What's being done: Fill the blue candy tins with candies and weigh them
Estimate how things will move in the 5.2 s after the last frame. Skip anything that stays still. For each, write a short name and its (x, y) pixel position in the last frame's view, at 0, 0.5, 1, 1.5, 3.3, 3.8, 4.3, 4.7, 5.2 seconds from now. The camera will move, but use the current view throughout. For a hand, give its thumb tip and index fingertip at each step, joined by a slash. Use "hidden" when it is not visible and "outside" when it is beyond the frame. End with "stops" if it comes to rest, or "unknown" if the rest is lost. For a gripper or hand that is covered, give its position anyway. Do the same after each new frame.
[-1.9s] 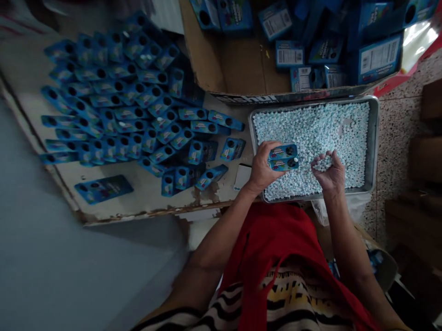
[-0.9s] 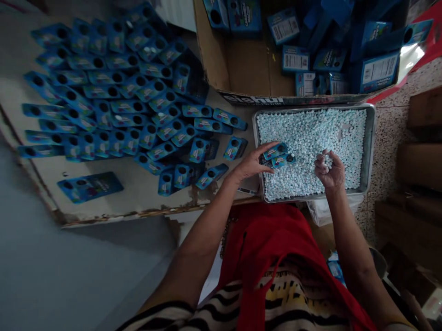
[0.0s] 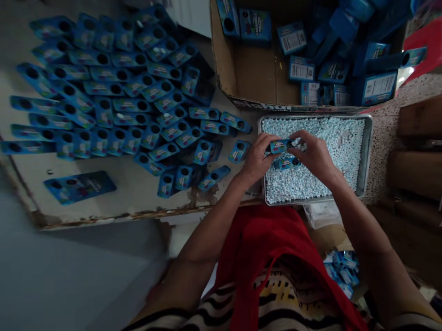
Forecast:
blue candy tin: (280, 146) (216, 202) (215, 190) stops
blue candy tin: (286, 163) (286, 163) (286, 163) (244, 171) hidden (129, 192) stops
blue candy tin: (229, 18) (229, 18) (229, 18) (229, 18) (229, 18) (229, 18) (235, 18) (278, 81) (280, 163)
blue candy tin: (292, 38) (292, 38) (292, 38) (292, 38) (292, 38) (286, 40) (301, 53) (299, 72) (293, 152)
left hand: (282, 150)/(281, 140) (219, 209)/(204, 203) unknown
right hand: (289, 149)/(290, 143) (323, 163)/(327, 164) (316, 156)/(316, 160) (320, 166)/(324, 156) (311, 75)/(309, 73) (291, 44)/(288, 29) (289, 78)/(305, 45) (307, 92)/(292, 82) (294, 177)/(285, 156)

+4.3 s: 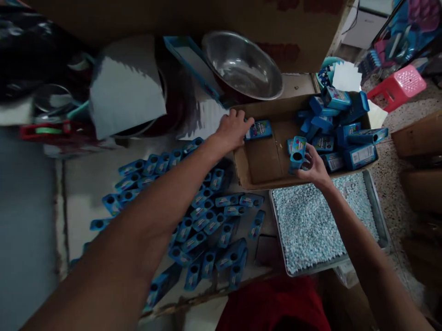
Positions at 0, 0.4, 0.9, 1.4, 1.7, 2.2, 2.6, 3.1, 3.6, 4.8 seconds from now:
blue candy tin: (247, 131) (286, 183) (300, 237) (296, 207) (314, 215) (330, 229) (314, 223) (315, 229) (314, 225) (318, 226)
blue candy tin: (298, 153) (301, 176) (309, 226) (301, 200) (317, 207) (333, 218) (314, 212) (312, 218) stops
left hand: (248, 145)/(251, 126) (305, 195)/(291, 167) (307, 245)/(300, 216) (301, 211)/(298, 195) (321, 222)/(313, 197) (336, 239)/(328, 209) (320, 229)/(310, 207) (316, 231)/(313, 212) (316, 229)/(312, 209) (317, 233)/(312, 209)
right hand: (292, 170)/(299, 143) (309, 190)/(295, 174) (314, 254)/(300, 224) (351, 218)/(356, 213) (338, 217)/(340, 205) (347, 209)/(329, 198) (361, 218)/(343, 211) (362, 223)/(339, 219) (342, 204)/(331, 200) (346, 204)/(339, 206)

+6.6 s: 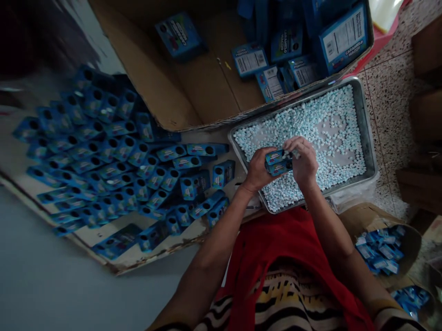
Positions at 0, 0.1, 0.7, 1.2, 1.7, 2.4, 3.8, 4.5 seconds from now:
blue candy tin: (280, 168) (279, 168) (269, 157) stops
blue candy tin: (276, 157) (275, 157) (264, 145) (272, 137) (313, 167) (308, 169) (288, 178) (279, 173)
left hand: (286, 172)/(276, 151) (287, 176)/(275, 151) (268, 154)/(268, 138) (272, 141)/(271, 126) (313, 172)/(318, 152) (309, 171)/(309, 157) (284, 178)/(282, 164) (281, 175)/(279, 163)
right hand: (299, 140)/(291, 153) (290, 145)/(285, 159) (287, 167)/(293, 150) (325, 143)/(320, 146) (382, 142)/(352, 163) (366, 160)/(340, 173) (295, 180)/(283, 175) (299, 168)/(303, 163)

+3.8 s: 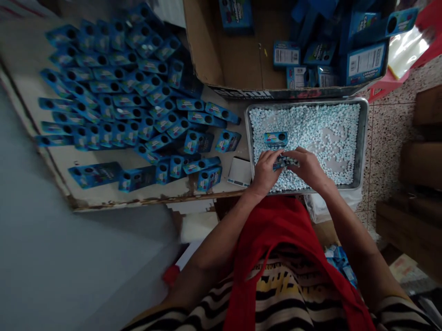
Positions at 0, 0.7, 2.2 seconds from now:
blue candy tin: (276, 139) (276, 139) (272, 151)
blue candy tin: (285, 163) (278, 157) (162, 194)
right hand: (291, 167)/(282, 158) (299, 153)/(303, 151) (280, 154)/(279, 145)

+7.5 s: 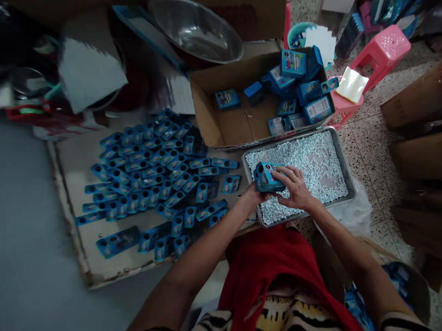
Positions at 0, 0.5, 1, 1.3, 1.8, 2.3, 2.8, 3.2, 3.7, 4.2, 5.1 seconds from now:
blue candy tin: (264, 179) (273, 175) (265, 174) (253, 183) (272, 180) (286, 181) (279, 184) (280, 185) (279, 187) (265, 179) (267, 180)
blue candy tin: (271, 174) (278, 173) (268, 168) (258, 179) (268, 171) (281, 171) (278, 175) (279, 177) (278, 179) (263, 172) (267, 172)
right hand: (275, 195)/(269, 174) (276, 187)/(274, 171) (281, 187)/(274, 181) (281, 158)/(281, 151) (298, 179)/(298, 170) (313, 170)/(310, 171) (309, 168)/(306, 169) (305, 165)/(297, 169) (295, 174)/(284, 180) (279, 162)/(290, 151) (290, 159)/(280, 164)

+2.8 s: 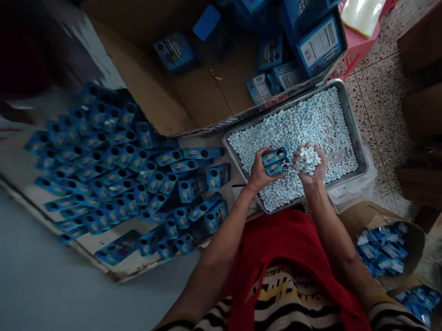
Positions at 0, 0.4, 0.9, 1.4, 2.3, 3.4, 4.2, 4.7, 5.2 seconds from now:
blue candy tin: (277, 167) (278, 169) (278, 170) (258, 164) (261, 164) (264, 163) (269, 167) (275, 168) (273, 166)
blue candy tin: (274, 156) (276, 159) (275, 161) (254, 155) (260, 154) (257, 154) (266, 157) stops
left hand: (285, 176)/(270, 150) (286, 173)/(276, 153) (280, 174)/(277, 153) (269, 170)/(250, 151) (272, 166)/(255, 150) (267, 168)/(250, 152) (267, 170)/(263, 155) (272, 173)/(264, 155) (269, 167)/(263, 153)
right hand: (312, 145)/(308, 147) (309, 144)/(297, 150) (296, 159)/(281, 168) (273, 139)/(285, 123) (287, 137)/(274, 146) (286, 151)/(289, 140) (297, 132)/(281, 144) (298, 129)/(292, 142) (279, 149)/(272, 159)

